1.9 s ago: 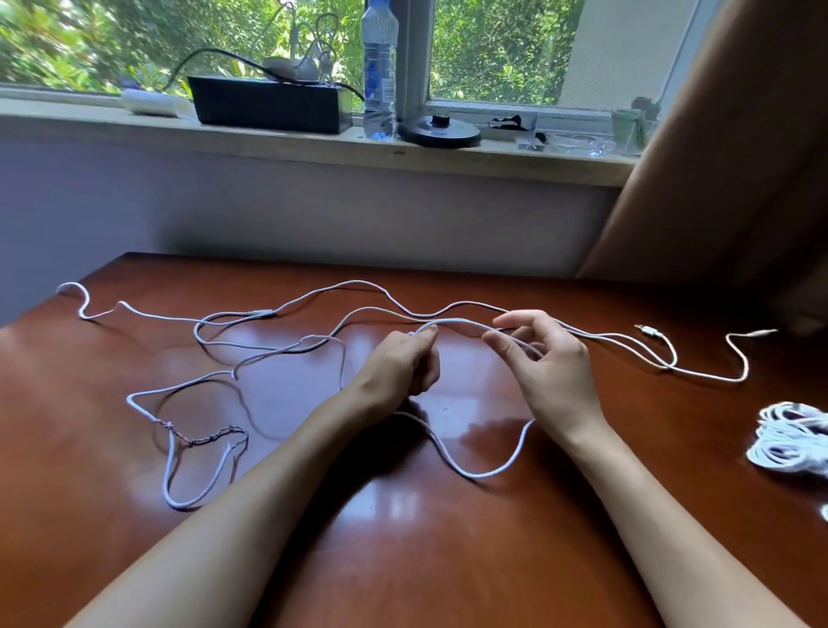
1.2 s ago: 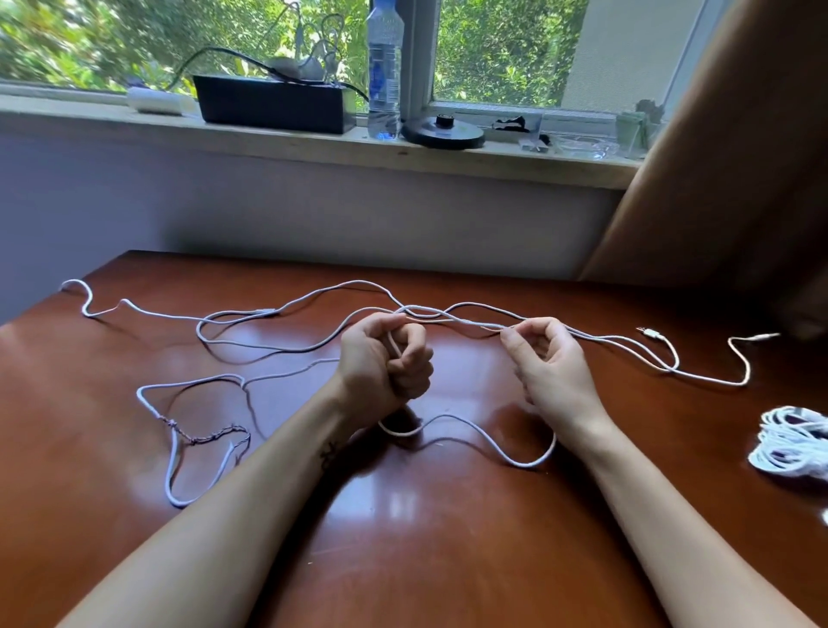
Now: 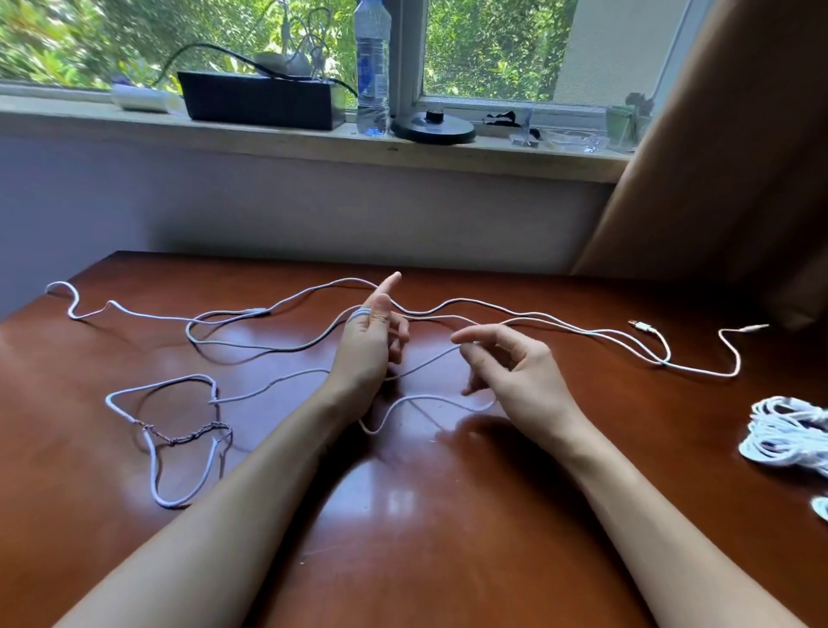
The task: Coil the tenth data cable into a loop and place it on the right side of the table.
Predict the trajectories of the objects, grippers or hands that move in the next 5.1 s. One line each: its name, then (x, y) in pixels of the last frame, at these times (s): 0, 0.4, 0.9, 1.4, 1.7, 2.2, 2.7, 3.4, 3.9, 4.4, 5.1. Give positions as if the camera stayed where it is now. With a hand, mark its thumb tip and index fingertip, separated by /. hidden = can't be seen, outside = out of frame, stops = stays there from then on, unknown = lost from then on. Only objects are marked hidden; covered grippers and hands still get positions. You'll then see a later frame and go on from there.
white data cable with frayed section: (388, 412) (390, 416) (415, 345) (417, 318) (396, 343) (360, 325) (353, 309) (367, 312) (385, 322) (395, 331) (405, 338)
left hand: (387, 291)/(398, 274) (403, 300)/(425, 290) (450, 358)/(442, 371) (422, 323)/(422, 385) (410, 316)/(410, 369) (370, 307)/(372, 323) (358, 299)/(383, 272) (387, 292)/(403, 270) (416, 312)/(424, 289) (430, 332)/(429, 360) (448, 346)/(433, 388)
right hand: (463, 349)/(454, 343) (484, 328)/(480, 310) (477, 331)/(499, 354) (475, 339)/(481, 339) (478, 342)/(491, 342) (471, 354)/(473, 354) (452, 389)/(451, 391) (454, 366)/(441, 359) (478, 349)/(463, 329) (464, 350)/(468, 324) (486, 334)/(487, 341)

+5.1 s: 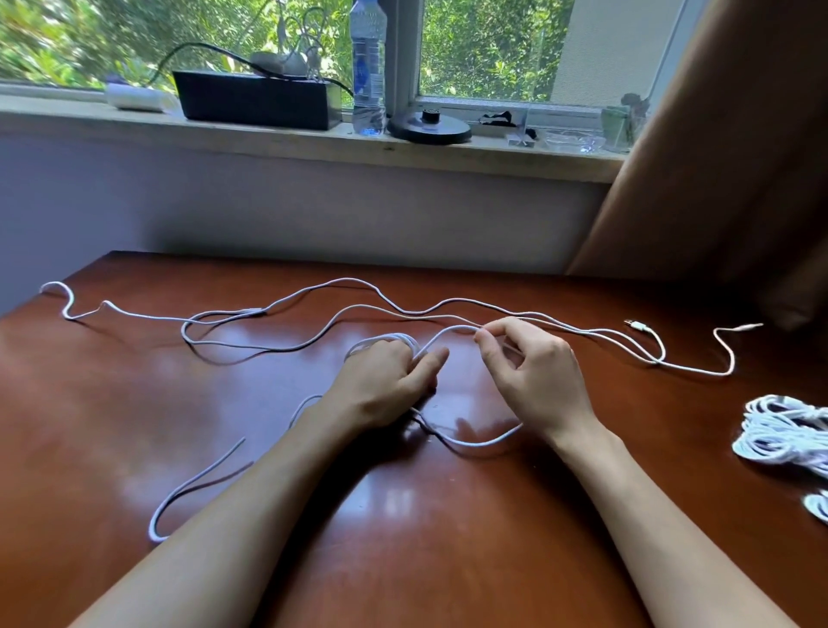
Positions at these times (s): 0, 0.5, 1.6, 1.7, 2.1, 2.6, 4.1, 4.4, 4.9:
white data cable with frayed section: (401, 338) (388, 333) (380, 332) (375, 329) (362, 322) (343, 312) (406, 334) (403, 336) (388, 330)
left hand: (444, 346)/(429, 388) (419, 318)/(432, 379) (385, 309)/(420, 340) (381, 306)/(415, 331) (362, 305)/(398, 310) (362, 288)/(375, 273) (449, 354)/(431, 374) (439, 338)/(436, 378) (427, 325)/(427, 385)
right hand: (481, 334)/(483, 340) (474, 341)/(473, 332) (502, 322)/(506, 324) (497, 322)/(506, 326) (477, 344)/(494, 350) (432, 401)/(446, 401) (476, 335)/(475, 324) (467, 342)/(478, 326) (475, 334)/(476, 329)

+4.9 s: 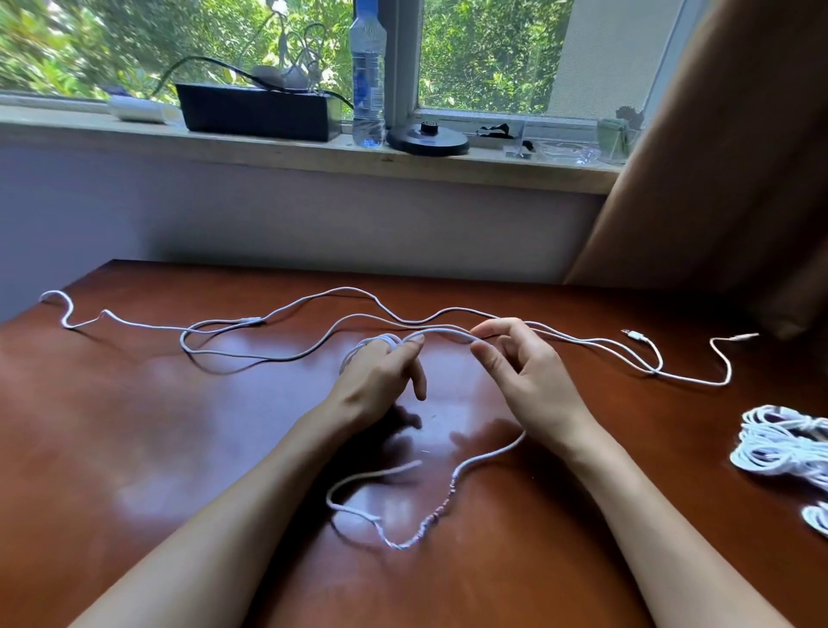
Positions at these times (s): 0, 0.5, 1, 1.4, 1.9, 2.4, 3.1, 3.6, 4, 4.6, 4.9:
white data cable with frayed section: (387, 341) (403, 362) (353, 332) (336, 326) (332, 315) (347, 317) (367, 328) (381, 338) stops
left hand: (425, 335)/(425, 395) (419, 338)/(435, 401) (360, 310)/(367, 345) (344, 314)/(347, 326) (325, 304)/(350, 298) (370, 316)/(389, 312) (391, 330)/(405, 339) (423, 348)/(409, 380) (425, 348)/(385, 381) (429, 341)/(382, 383) (433, 344)/(384, 377)
right hand: (473, 344)/(474, 339) (478, 345)/(495, 351) (487, 356)/(496, 352) (466, 368)/(474, 372) (441, 410)/(452, 416) (450, 382)/(445, 367) (454, 363)/(450, 335) (464, 356)/(458, 335) (466, 353)/(469, 337) (471, 349)/(468, 337) (477, 344)/(477, 325)

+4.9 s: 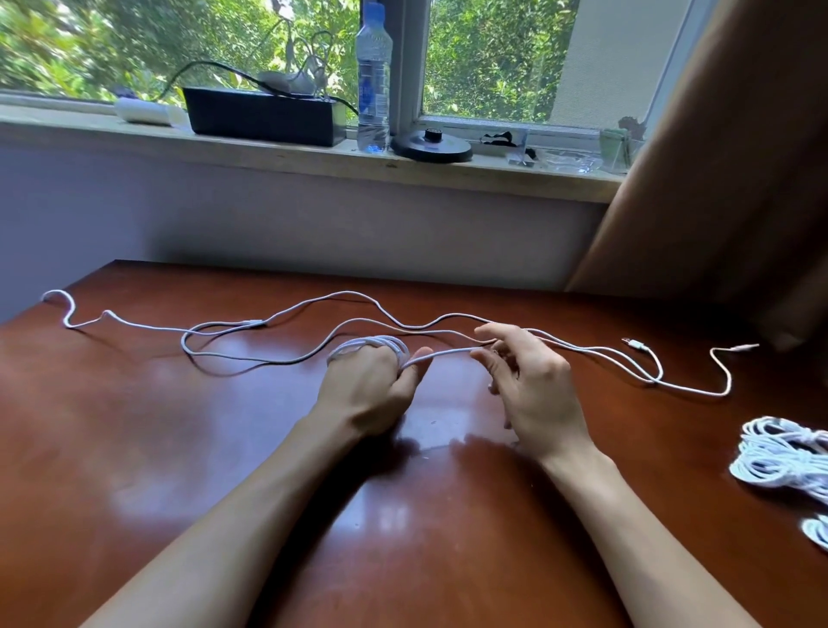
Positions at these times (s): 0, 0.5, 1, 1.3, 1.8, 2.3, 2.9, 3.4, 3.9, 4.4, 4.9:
white data cable with frayed section: (387, 343) (398, 348) (367, 340) (346, 334) (341, 329) (333, 328) (372, 333) (412, 376) (430, 396) (436, 408) (430, 404)
left hand: (434, 350)/(384, 382) (429, 347)/(421, 410) (375, 311)/(386, 350) (353, 310)/(362, 316) (337, 310)/(370, 288) (348, 307)/(364, 292) (399, 329)/(417, 331) (418, 319)/(461, 365) (415, 312)/(445, 421) (424, 318)/(446, 436) (400, 306)/(449, 405)
right hand: (478, 351)/(478, 332) (488, 338)/(494, 337) (478, 353)/(472, 345) (468, 363)/(465, 360) (459, 380)/(471, 387) (447, 411)/(442, 409) (458, 382)/(450, 351) (458, 367)/(456, 344) (448, 375)/(438, 350) (447, 379)/(434, 378) (453, 376)/(449, 377)

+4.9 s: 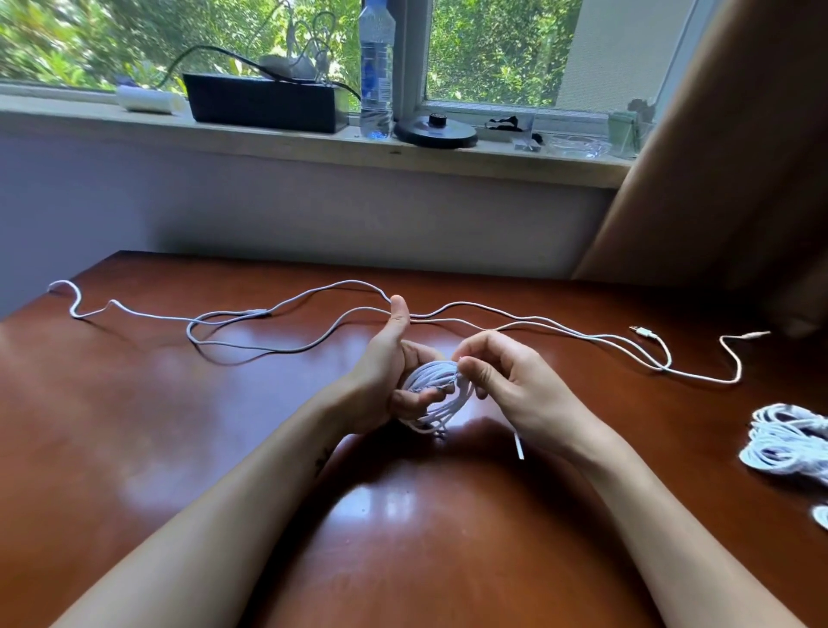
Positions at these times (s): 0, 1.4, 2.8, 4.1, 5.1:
white data cable with frayed section: (436, 391) (464, 355) (465, 365) (433, 340) (451, 367)
left hand: (405, 293)/(456, 392) (449, 352)/(452, 350) (437, 348)/(448, 362) (405, 328)/(407, 356) (437, 347)/(414, 373)
right hand: (459, 363)/(456, 364) (492, 333)/(481, 331) (499, 339)/(499, 338) (455, 371)/(455, 368) (472, 358)/(465, 359)

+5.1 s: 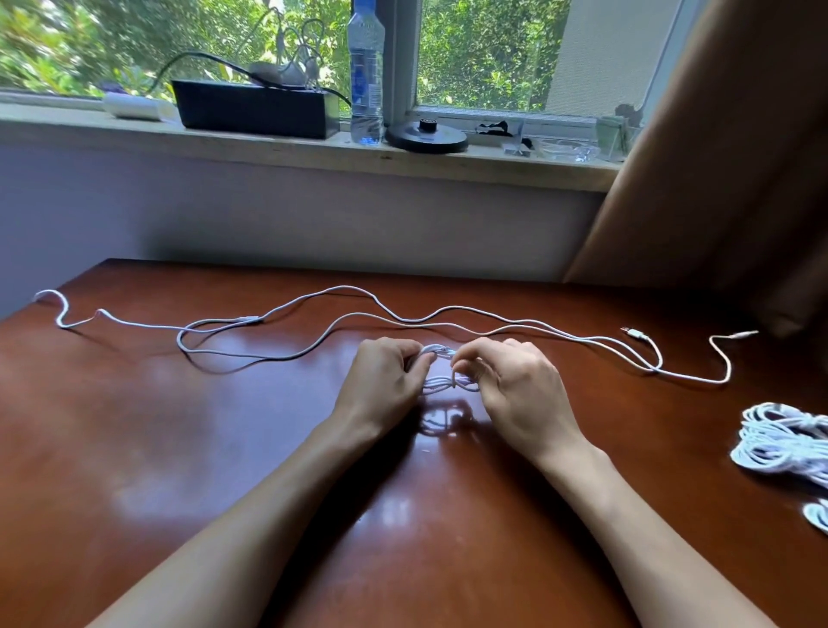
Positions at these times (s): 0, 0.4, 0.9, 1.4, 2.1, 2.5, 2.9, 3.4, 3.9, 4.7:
white data cable with frayed section: (444, 372) (465, 373) (485, 384) (487, 385) (463, 331) (434, 348) (432, 369) (463, 393) (468, 356) (446, 338)
left hand: (430, 352)/(407, 378) (446, 355)/(454, 368) (467, 364)/(477, 381) (463, 362)/(470, 385) (433, 327)/(450, 347) (404, 334)/(411, 362) (413, 349)/(410, 357) (434, 371)/(440, 379) (444, 340)/(449, 368) (414, 330)/(423, 365)
right hand: (465, 362)/(458, 364) (477, 339)/(474, 349) (504, 332)/(495, 348) (485, 341)/(474, 354) (472, 359)/(464, 375) (434, 394)/(434, 408) (451, 363)/(449, 365) (467, 361)/(467, 361) (474, 364)/(464, 361) (451, 360)/(457, 369)

